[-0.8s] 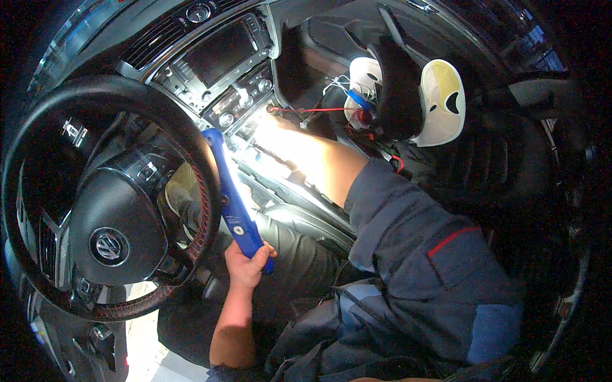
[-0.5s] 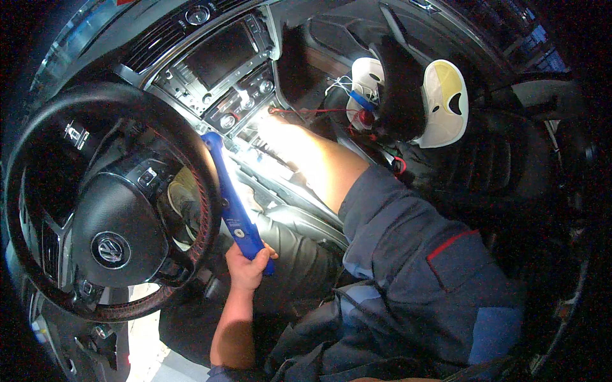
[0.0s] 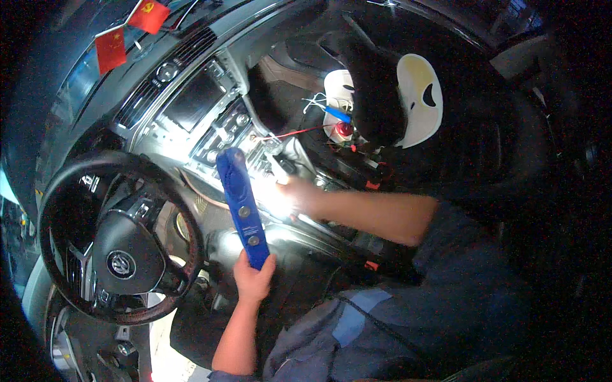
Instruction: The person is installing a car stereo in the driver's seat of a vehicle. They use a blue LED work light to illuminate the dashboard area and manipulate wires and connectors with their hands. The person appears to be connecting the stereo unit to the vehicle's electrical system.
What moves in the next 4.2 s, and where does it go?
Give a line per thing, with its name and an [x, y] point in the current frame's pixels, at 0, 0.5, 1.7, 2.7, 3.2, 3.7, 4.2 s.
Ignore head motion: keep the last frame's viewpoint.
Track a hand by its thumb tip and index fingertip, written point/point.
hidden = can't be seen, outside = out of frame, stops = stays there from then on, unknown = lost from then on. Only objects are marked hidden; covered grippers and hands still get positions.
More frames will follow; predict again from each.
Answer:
blue LED work light: [243, 208] [385, 118] [411, 133] [287, 164] [297, 144] stops
red-handled screwdriver: [276, 168] [419, 143] [435, 156] [331, 159] [341, 142] [341, 140] [340, 134]
small black console insert: hidden hidden [373, 114] [230, 179] [243, 165] hidden hidden
left hand: [273, 253]/[263, 247] [358, 144]/[363, 136] [377, 137]/[381, 111] [245, 172]/[225, 178] [257, 165]/[233, 160] [244, 176]/[234, 169] [263, 173]/[244, 159]
right hand: [265, 195]/[272, 193] [375, 161]/[390, 152] [394, 177]/[394, 164] [316, 211]/[312, 186] [320, 198]/[318, 169] [319, 192]/[309, 167] [320, 190]/[316, 164]

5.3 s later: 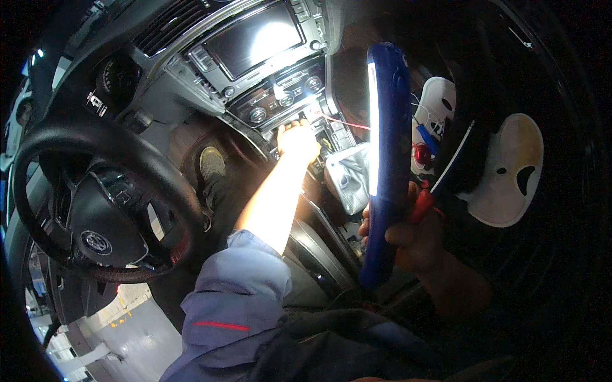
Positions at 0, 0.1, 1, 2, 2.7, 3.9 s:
blue LED work light: [388, 162] [388, 162] [382, 166] [393, 167] [390, 166] [346, 182]
red-handled screwdriver: [436, 184] [435, 185] [431, 187] [436, 181] [437, 185] [397, 212]
left hand: [314, 143]/[299, 127] [313, 141]/[299, 128] [310, 145]/[297, 122] [293, 146]/[279, 119] [283, 139]/[284, 132] [408, 182]/[402, 178]
right hand: [383, 238]/[383, 202] [384, 238]/[382, 203] [379, 233]/[372, 196] [387, 216]/[377, 188] [386, 229]/[376, 196] [360, 294]/[373, 249]

